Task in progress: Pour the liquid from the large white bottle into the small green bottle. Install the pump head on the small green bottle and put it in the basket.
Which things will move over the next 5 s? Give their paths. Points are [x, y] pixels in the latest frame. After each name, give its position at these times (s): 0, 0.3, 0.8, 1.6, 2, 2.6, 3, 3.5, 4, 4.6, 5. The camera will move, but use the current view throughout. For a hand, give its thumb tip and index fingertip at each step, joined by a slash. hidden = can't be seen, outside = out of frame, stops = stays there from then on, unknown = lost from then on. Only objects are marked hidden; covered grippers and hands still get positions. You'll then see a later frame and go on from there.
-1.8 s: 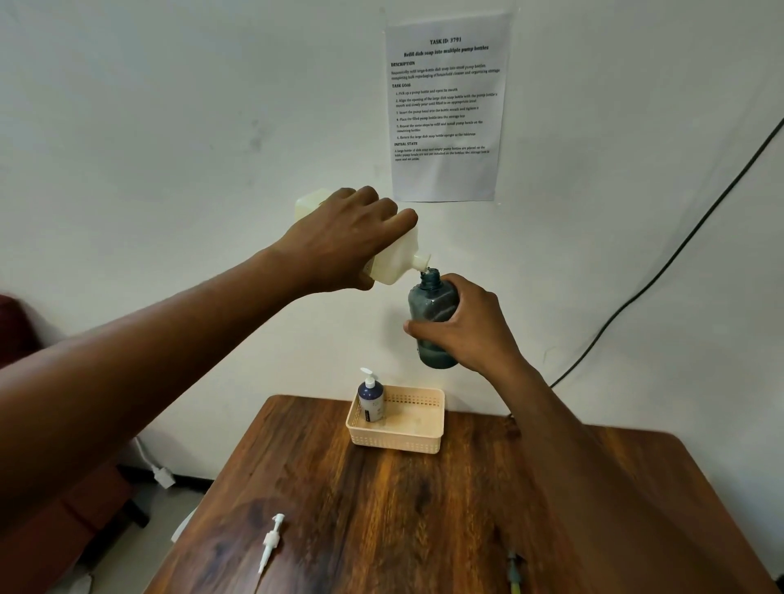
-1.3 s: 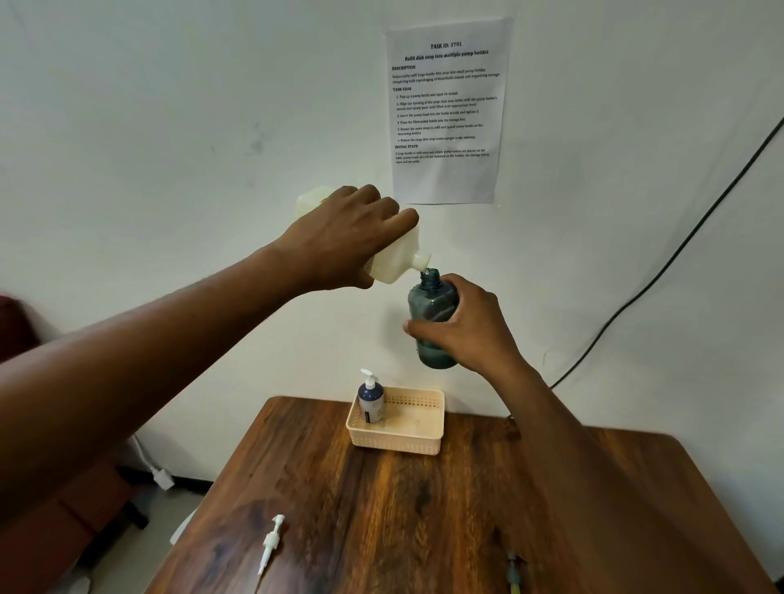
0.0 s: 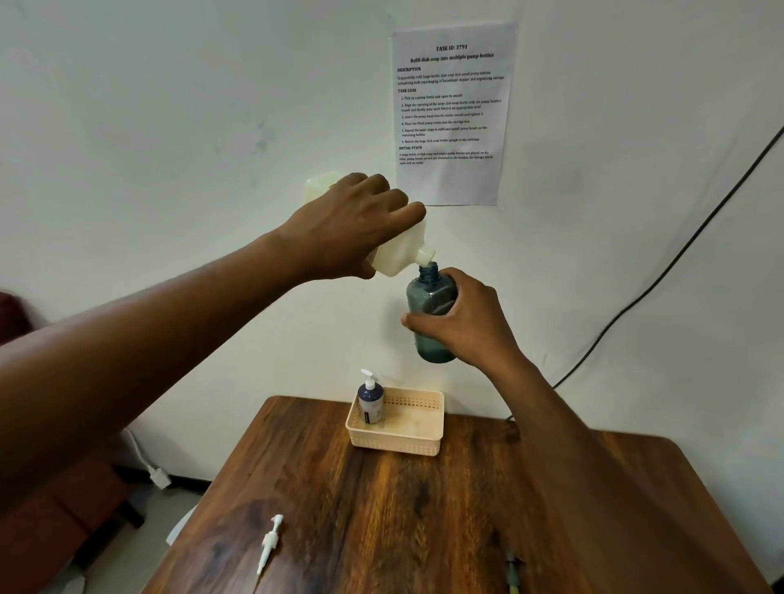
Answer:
large white bottle: [377, 229] [377, 227] [373, 218] [368, 248] [350, 308] [313, 432] [309, 490] [314, 511] stops
small green bottle: [431, 312] [430, 313] [426, 311] [429, 313] [429, 331] [376, 410] [361, 441] [363, 437] [418, 432] [577, 494] [575, 498]
left hand: [363, 260]/[400, 214] [362, 257]/[402, 213] [356, 249]/[400, 209] [366, 281]/[378, 226] [361, 326]/[348, 284] [316, 448]/[308, 406] [301, 511]/[299, 469] [306, 536]/[309, 494] [364, 469]/[352, 431] [516, 534]/[502, 502] [519, 572]/[519, 576]
right hand: [402, 314]/[430, 277] [401, 313]/[428, 278] [397, 311]/[425, 275] [397, 317]/[424, 282] [399, 337]/[425, 302] [349, 428]/[373, 384] [335, 458]/[358, 417] [339, 452]/[361, 414] [392, 451]/[416, 412] [544, 500]/[573, 468] [543, 507]/[571, 473]

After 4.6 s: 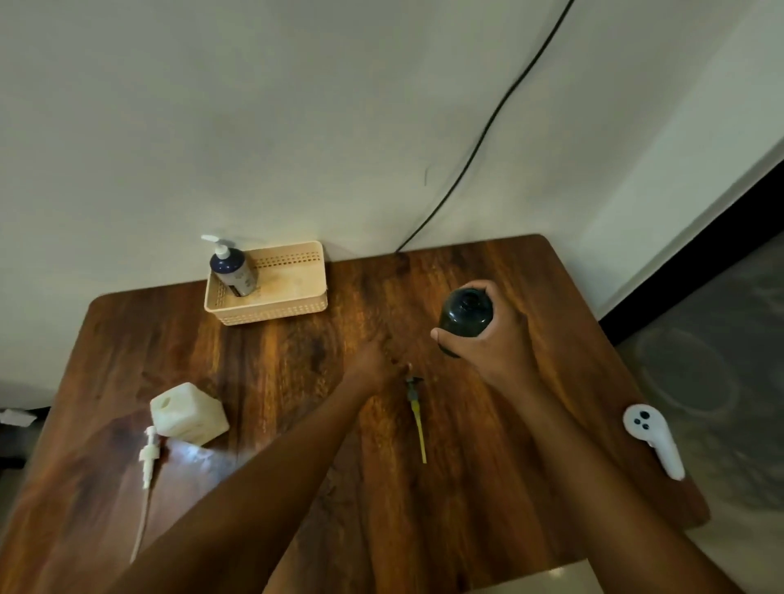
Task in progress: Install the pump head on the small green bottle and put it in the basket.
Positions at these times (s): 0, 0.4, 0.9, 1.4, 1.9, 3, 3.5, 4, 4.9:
small green bottle: [466, 318] [464, 322] [361, 292] [173, 249] [105, 232] [132, 200] [126, 177] [121, 156] [76, 115]
dark green pump head with yellow tube: [413, 396] [415, 408] [307, 327] outside outside outside outside outside outside
left hand: [411, 364]/[395, 338] [417, 390]/[418, 393] [314, 327]/[312, 303] [16, 134]/outside outside [18, 56]/outside [25, 30]/outside outside outside
right hand: [432, 335]/[460, 292] [432, 340]/[459, 298] [328, 317]/[353, 263] [125, 283]/[150, 197] [38, 269]/[65, 173] [39, 206]/[104, 129] [37, 180]/[93, 103] [19, 152]/[91, 72] outside

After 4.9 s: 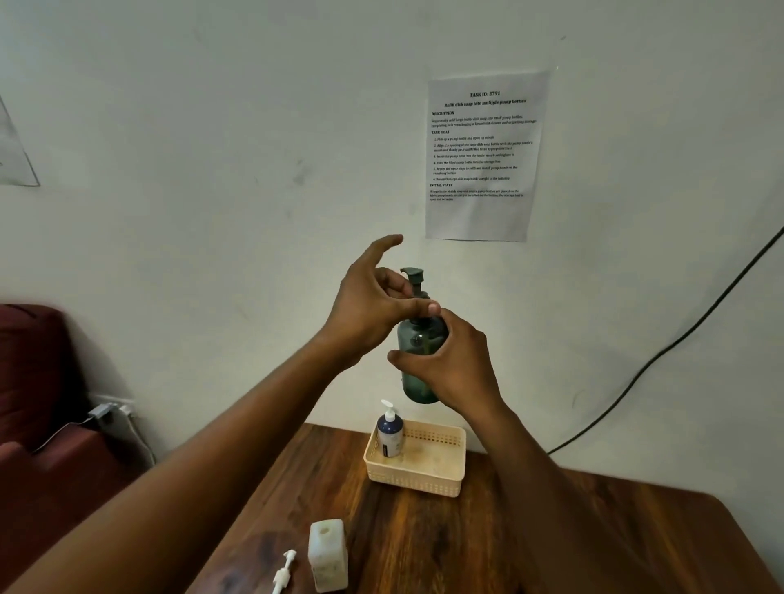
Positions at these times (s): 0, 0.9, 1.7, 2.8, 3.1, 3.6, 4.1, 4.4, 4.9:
small green bottle: [420, 358] [425, 348] [424, 334] [425, 336] [429, 329] [431, 325] [432, 329] [431, 329] [432, 338]
dark green pump head with yellow tube: [418, 293] [427, 282] [423, 265] [429, 263] [429, 254] [429, 251] [436, 257] [433, 255] [435, 278]
left hand: [437, 309]/[402, 237] [435, 298]/[425, 232] [428, 282]/[406, 211] [433, 273]/[427, 215] [437, 265]/[422, 197] [439, 261]/[412, 193] [430, 271]/[425, 198] [446, 265]/[434, 202] [419, 279]/[412, 256]
right hand: [387, 349]/[419, 313] [389, 337]/[419, 306] [389, 327]/[417, 288] [390, 324]/[417, 288] [394, 317]/[424, 281] [394, 314]/[424, 277] [397, 319]/[424, 281] [396, 319]/[425, 280] [393, 322]/[431, 298]

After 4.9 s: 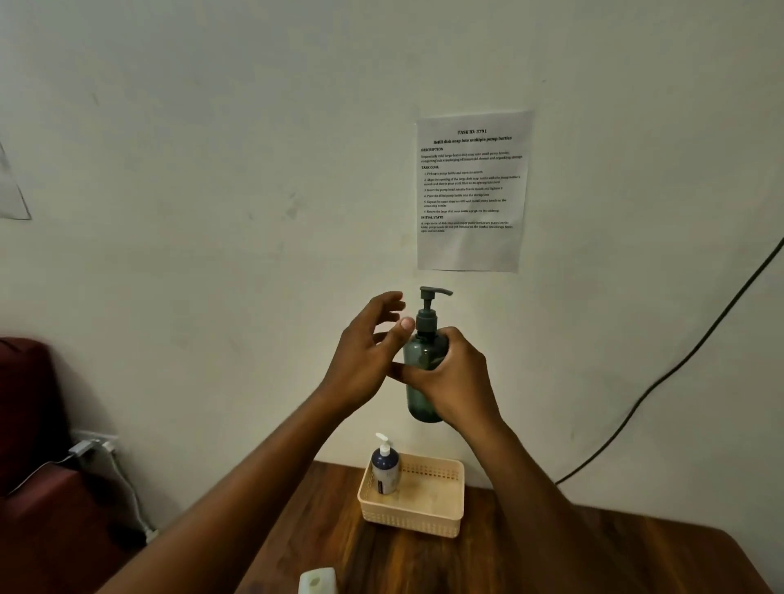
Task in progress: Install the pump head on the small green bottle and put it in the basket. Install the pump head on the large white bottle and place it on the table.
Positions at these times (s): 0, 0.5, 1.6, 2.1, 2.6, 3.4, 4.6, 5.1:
large white bottle: [317, 583] [317, 583] [317, 583] [317, 583] [317, 583] [317, 583] [369, 548] [480, 458]
small green bottle: [425, 376] [419, 404] [408, 462] [406, 469] stops
dark green pump head with yellow tube: [428, 314] [422, 368] [415, 448] stops
white pump head with tube: outside outside outside outside outside outside [314, 541] [422, 378]
left hand: [411, 316]/[404, 292] [379, 366]/[377, 351] [375, 421]/[370, 414] [371, 432]/[364, 424] [367, 435]/[357, 426] [257, 546]/[237, 532] [325, 545]/[318, 545] [440, 376]/[423, 381]
right hand: [385, 360]/[424, 333] [389, 399]/[422, 380] [393, 472]/[413, 451] [396, 478]/[415, 452] [401, 484]/[432, 453] outside/[330, 530] [361, 562]/[373, 508] [464, 459]/[484, 415]

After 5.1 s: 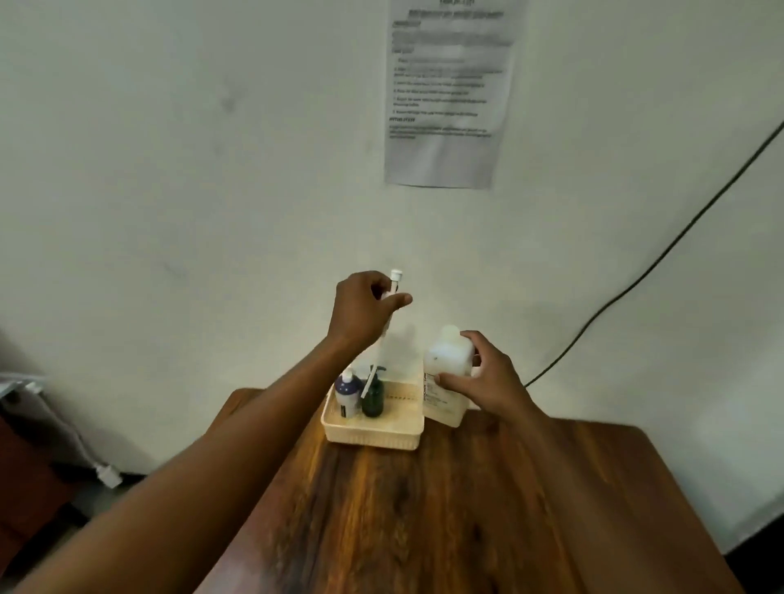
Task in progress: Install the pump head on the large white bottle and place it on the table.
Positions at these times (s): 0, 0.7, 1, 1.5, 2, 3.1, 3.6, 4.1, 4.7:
large white bottle: [447, 377] [465, 344] [462, 335] [473, 311] [477, 308] [501, 286] [503, 280] [500, 272] [504, 262]
white pump head with tube: [391, 300] [468, 147] [462, 154] [487, 226] [491, 223] [511, 187] [517, 177] [517, 160] [522, 141]
left hand: [410, 298]/[392, 303] [488, 127]/[448, 147] [480, 139]/[440, 161] [498, 231]/[474, 234] [501, 238]/[477, 234] [511, 203]/[488, 206] [528, 187]/[497, 190] [522, 188]/[496, 188] [525, 174]/[519, 134]
right hand: [433, 379]/[453, 336] [450, 349]/[474, 300] [447, 337]/[471, 290] [458, 300]/[483, 263] [461, 294]/[487, 254] [481, 260]/[517, 224] [479, 252]/[522, 214] [475, 242]/[522, 202] [485, 228]/[520, 188]

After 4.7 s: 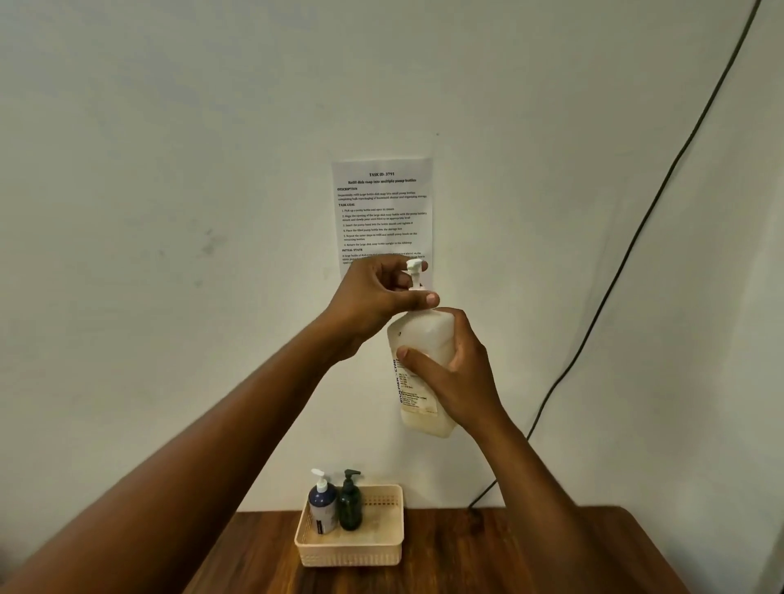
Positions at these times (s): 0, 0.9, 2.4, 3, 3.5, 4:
large white bottle: [424, 370] [422, 365] [447, 447] [448, 486] [448, 493] [453, 492]
white pump head with tube: [416, 287] [418, 281] [451, 414] [452, 463] [447, 466] [456, 465]
left hand: [429, 303]/[423, 273] [434, 294]/[402, 237] [408, 430]/[395, 395] [416, 476]/[405, 441] [416, 487]/[404, 452] [411, 493]/[398, 456]
right hand: [403, 347]/[430, 312] [402, 340]/[430, 305] [437, 452]/[452, 419] [443, 497]/[453, 463] [445, 500]/[454, 471] [456, 506]/[462, 472]

